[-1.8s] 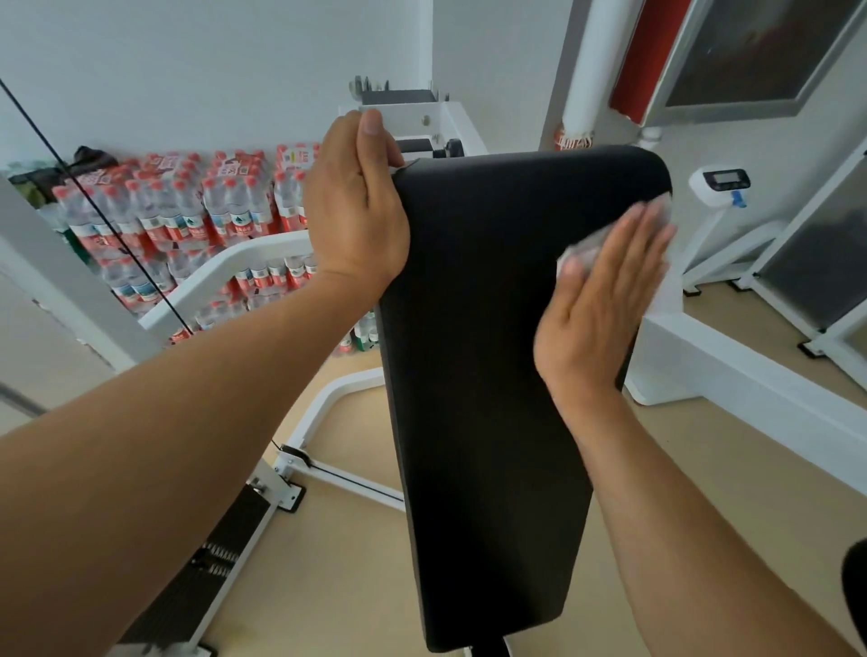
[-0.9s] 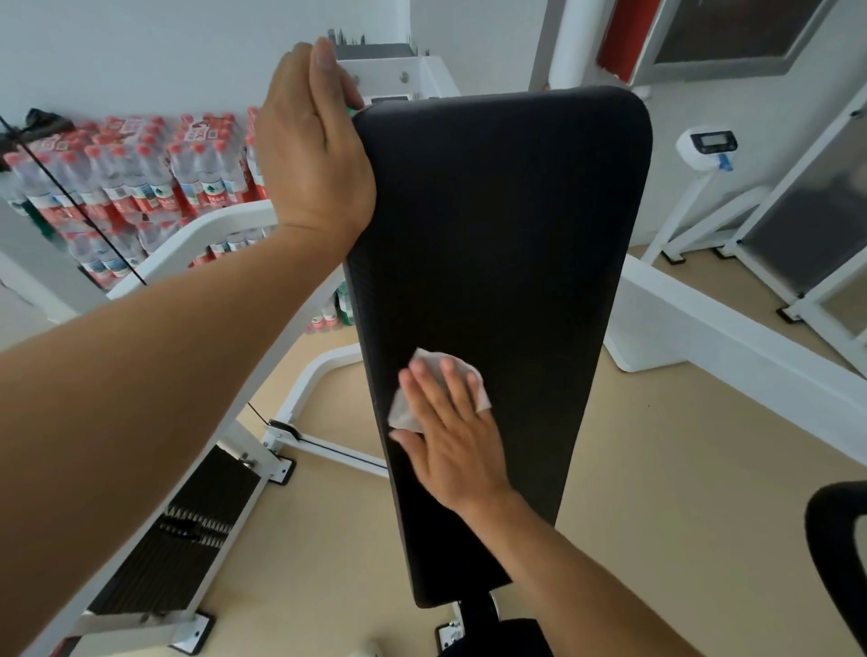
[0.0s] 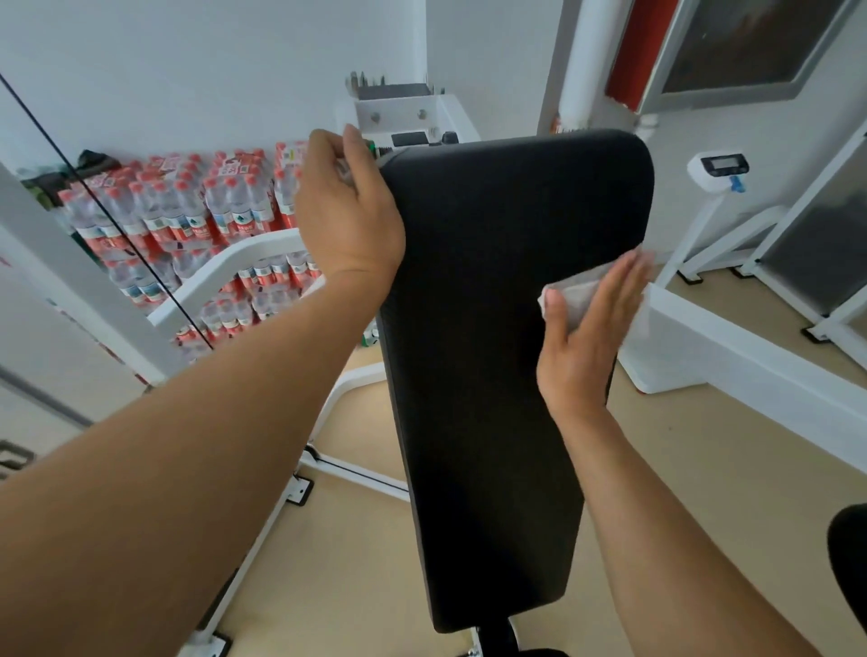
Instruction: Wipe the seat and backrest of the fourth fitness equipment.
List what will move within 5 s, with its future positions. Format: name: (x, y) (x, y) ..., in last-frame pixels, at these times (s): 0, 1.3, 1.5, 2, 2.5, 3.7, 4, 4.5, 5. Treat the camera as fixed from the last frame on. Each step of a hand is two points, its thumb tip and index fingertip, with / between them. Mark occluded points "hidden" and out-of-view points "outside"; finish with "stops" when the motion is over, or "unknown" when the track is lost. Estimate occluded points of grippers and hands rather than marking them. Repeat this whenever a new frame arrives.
white wet wipe: (591, 294) (561, 337) (515, 257) (538, 394) (546, 401) (511, 452) (468, 531) (456, 549) (426, 528)
small crumpled white wipe: hidden hidden hidden hidden (373, 588) hidden hidden hidden (576, 582)
white wet wipe: hidden hidden hidden hidden hidden (513, 649) outside outside outside
left hand: (342, 137)/(359, 171) (331, 408)/(355, 429) (355, 468)/(375, 486) (405, 487)/(421, 514) (495, 545)/(483, 540) (522, 624)/(534, 638) (512, 632)/(521, 638) outside outside
right hand: (554, 284)/(632, 258) (521, 354)/(552, 300) (471, 277)/(511, 216) (512, 416)/(515, 367) (515, 409)/(555, 364) (525, 473)/(484, 466) (489, 542)/(445, 543) (474, 569)/(432, 565) (438, 558)/(394, 550)

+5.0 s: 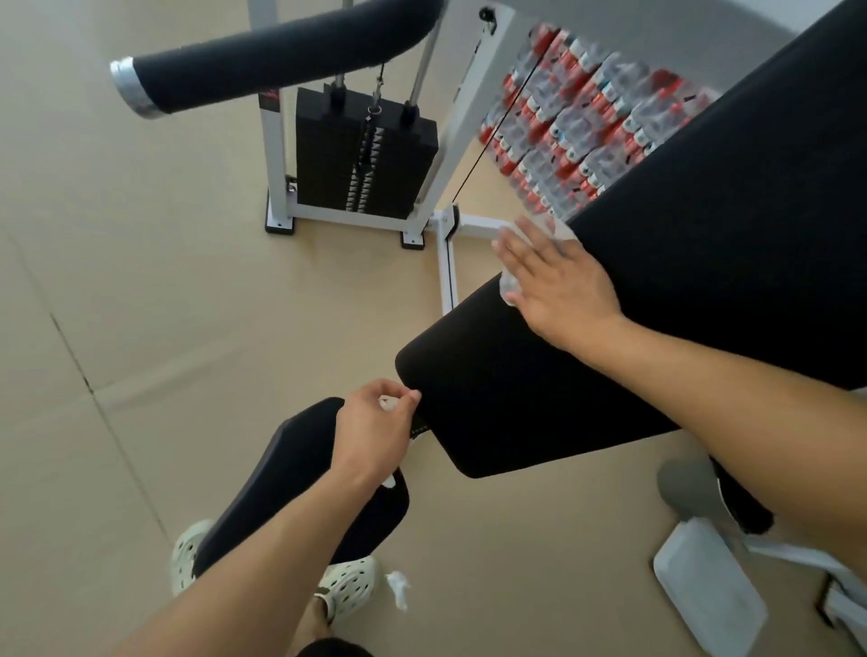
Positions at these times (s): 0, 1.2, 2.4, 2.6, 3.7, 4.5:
white wet wipe: (535, 257) (450, 337) (404, 618) (420, 586) (381, 582) (293, 596)
small crumpled white wipe: (397, 589) (397, 589) (397, 589) (397, 589) outside outside
white wet wipe: (387, 404) (381, 459) (325, 645) (355, 623) hidden outside
left hand: (415, 385)/(414, 396) (404, 443)/(406, 448) (342, 637)/(344, 638) (371, 619)/(372, 617) (358, 605)/(348, 606) outside/(236, 646)
right hand: (507, 286)/(500, 234) (436, 364)/(426, 319) (396, 607)/(398, 610) (405, 578)/(420, 575) (380, 583)/(379, 584) (304, 596)/(292, 605)

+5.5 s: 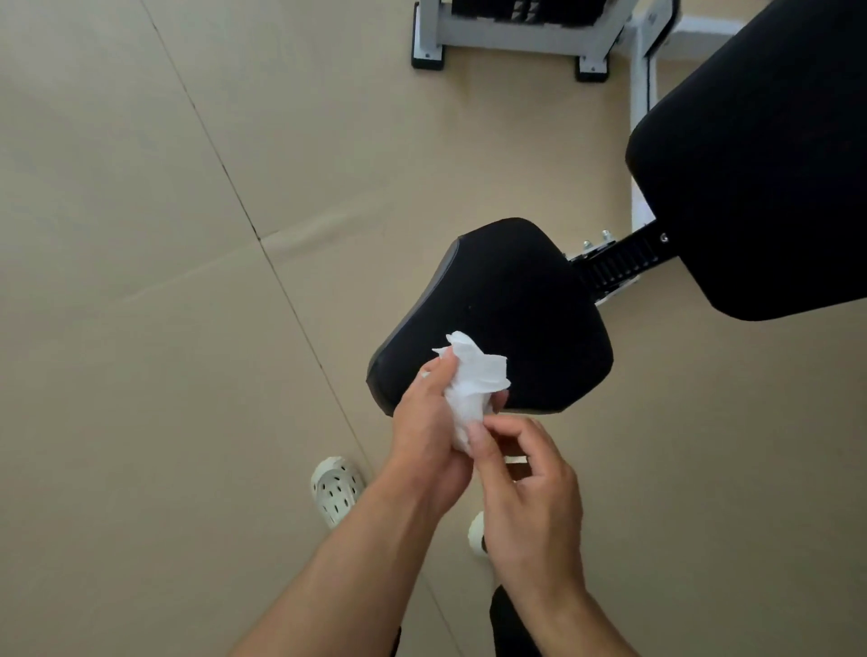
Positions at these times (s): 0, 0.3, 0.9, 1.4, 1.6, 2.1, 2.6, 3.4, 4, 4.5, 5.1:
white wet wipe: (471, 368) (428, 366) (385, 356) (448, 396) (446, 401) (406, 371) (389, 348) (389, 345) (389, 342) (355, 315) (421, 311)
small crumpled white wipe: (467, 393) (434, 407) hidden hidden hidden hidden hidden hidden hidden hidden hidden
white wet wipe: (463, 433) (481, 412) (481, 352) (477, 343) (487, 336) (478, 353) (473, 305) (493, 348) (443, 281) (504, 326) (509, 318)
left hand: (455, 357)/(474, 364) (409, 369)/(419, 376) (363, 332)/(372, 318) (482, 330)/(454, 334) (480, 325)/(481, 354) (422, 331)/(410, 331) (368, 304)/(373, 321) (362, 306)/(364, 304) (346, 307)/(345, 301) (449, 308)/(428, 283) (444, 296)/(419, 278)
right hand: (471, 423)/(469, 432) (529, 435)/(503, 438) (466, 389)/(474, 395) (485, 344)/(489, 359) (516, 350)/(510, 360) (518, 366)/(546, 347) (442, 303)/(461, 264) (465, 348)/(473, 305) (409, 298)/(412, 318) (474, 335)/(484, 297) (486, 317)/(494, 278)

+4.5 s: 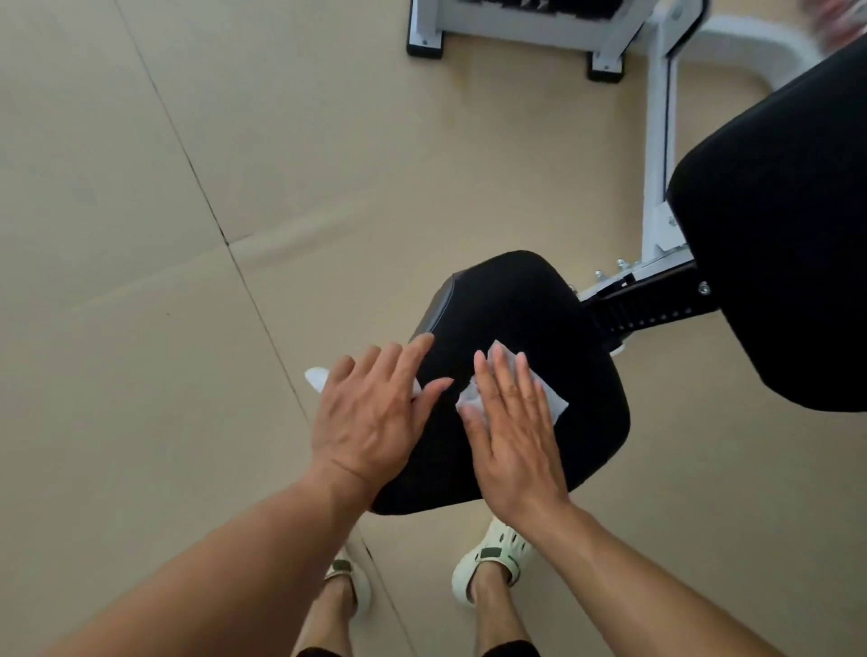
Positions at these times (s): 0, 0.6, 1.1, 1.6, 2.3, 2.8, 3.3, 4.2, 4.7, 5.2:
white wet wipe: (322, 379) (407, 376) (408, 374) (405, 377) (401, 371) (409, 382) stops
white wet wipe: (509, 390) (516, 383) (483, 313) (494, 286) (453, 317) (580, 347) (561, 337) (497, 343) (545, 307) (604, 369)
left hand: (442, 374)/(416, 336) (437, 360)/(406, 330) (433, 363)/(399, 298) (419, 369)/(399, 303) (406, 378)/(388, 294) (420, 377)/(419, 306) stops
right hand: (473, 407)/(485, 354) (488, 384)/(499, 332) (451, 315)/(467, 269) (462, 281)/(485, 245) (407, 352)/(393, 359) (564, 336)/(593, 313) (534, 327)/(562, 292) (472, 358)/(489, 311) (522, 312)/(543, 276) (586, 364)/(614, 341)

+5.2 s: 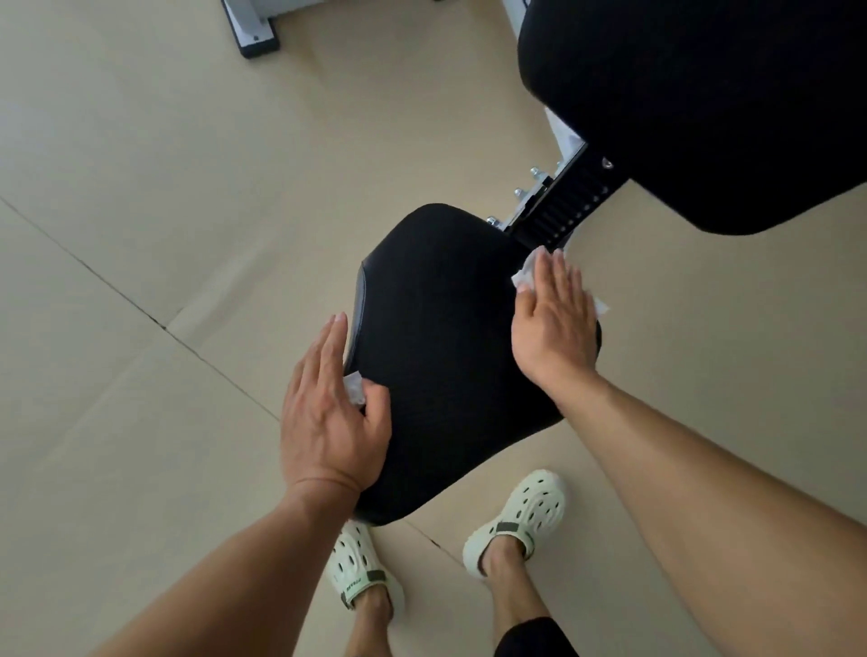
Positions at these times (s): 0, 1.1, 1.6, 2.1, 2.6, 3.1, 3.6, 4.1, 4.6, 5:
white wet wipe: (354, 387) (356, 384) (356, 385) (337, 458) (302, 498) (268, 556) (323, 488) (351, 396) (354, 394) (392, 451)
white wet wipe: (553, 284) (484, 462) (528, 361) (493, 302) (425, 293) (330, 408) (513, 384) (433, 434) (383, 243) (366, 246)
left hand: (366, 379)/(336, 317) (370, 376)/(343, 314) (383, 367)/(341, 314) (309, 382)/(288, 347) (262, 419)/(239, 403) (214, 469)/(202, 454) (289, 389)/(278, 370) (356, 369)/(339, 329) (361, 369)/(325, 322) (335, 371)/(300, 325)
right hand: (532, 289)/(551, 253) (455, 456)/(487, 438) (491, 369)/(534, 341) (463, 309)/(482, 270) (402, 305)/(409, 259) (309, 482)/(322, 479) (478, 410)/(500, 353) (416, 472)/(401, 421) (366, 251)/(357, 238) (376, 234)/(382, 259)

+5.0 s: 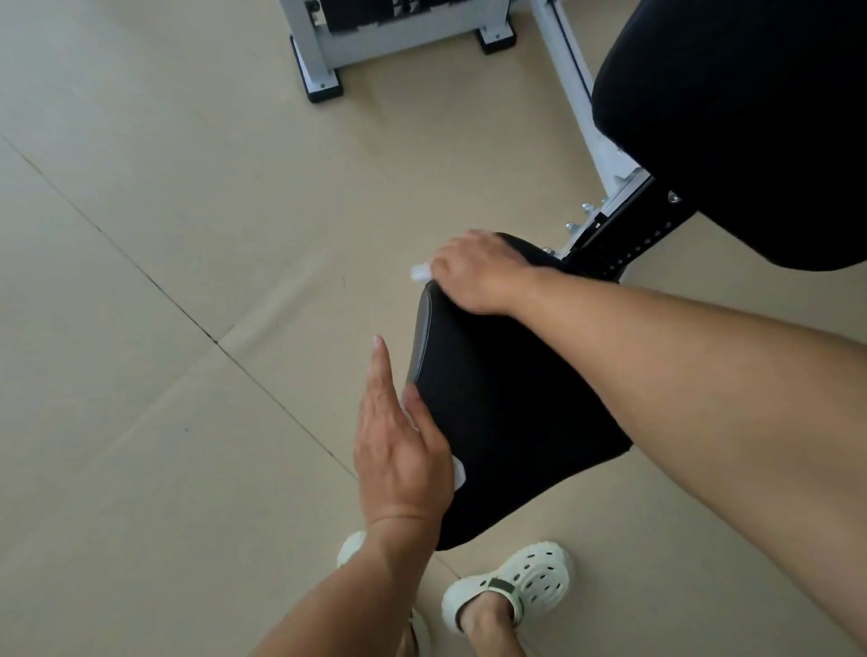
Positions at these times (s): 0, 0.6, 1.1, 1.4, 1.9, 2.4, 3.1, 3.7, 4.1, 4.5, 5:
white wet wipe: (455, 471) (421, 411) (419, 404) (417, 405) (438, 457) (342, 523) (291, 571) (339, 552) (340, 584) hidden hidden
white wet wipe: (428, 271) (493, 380) (636, 385) (550, 470) (550, 443) (586, 364) (447, 314) (486, 471) (521, 484) hidden hidden
left hand: (404, 387)/(371, 341) (427, 380)/(408, 347) (431, 380)/(408, 346) (435, 381)/(409, 348) (426, 388)/(414, 348) (327, 455)/(320, 447) (263, 491)/(267, 485) (313, 463)/(312, 456) (323, 502)/(321, 497) unknown
right hand: (439, 259)/(441, 284) (484, 407)/(483, 352) (623, 401)/(658, 385) (530, 461)/(554, 458) (526, 470)/(553, 424) (567, 369)/(590, 334) (429, 331)/(453, 285) (465, 508)/(483, 448) (516, 485)/(521, 464) unknown

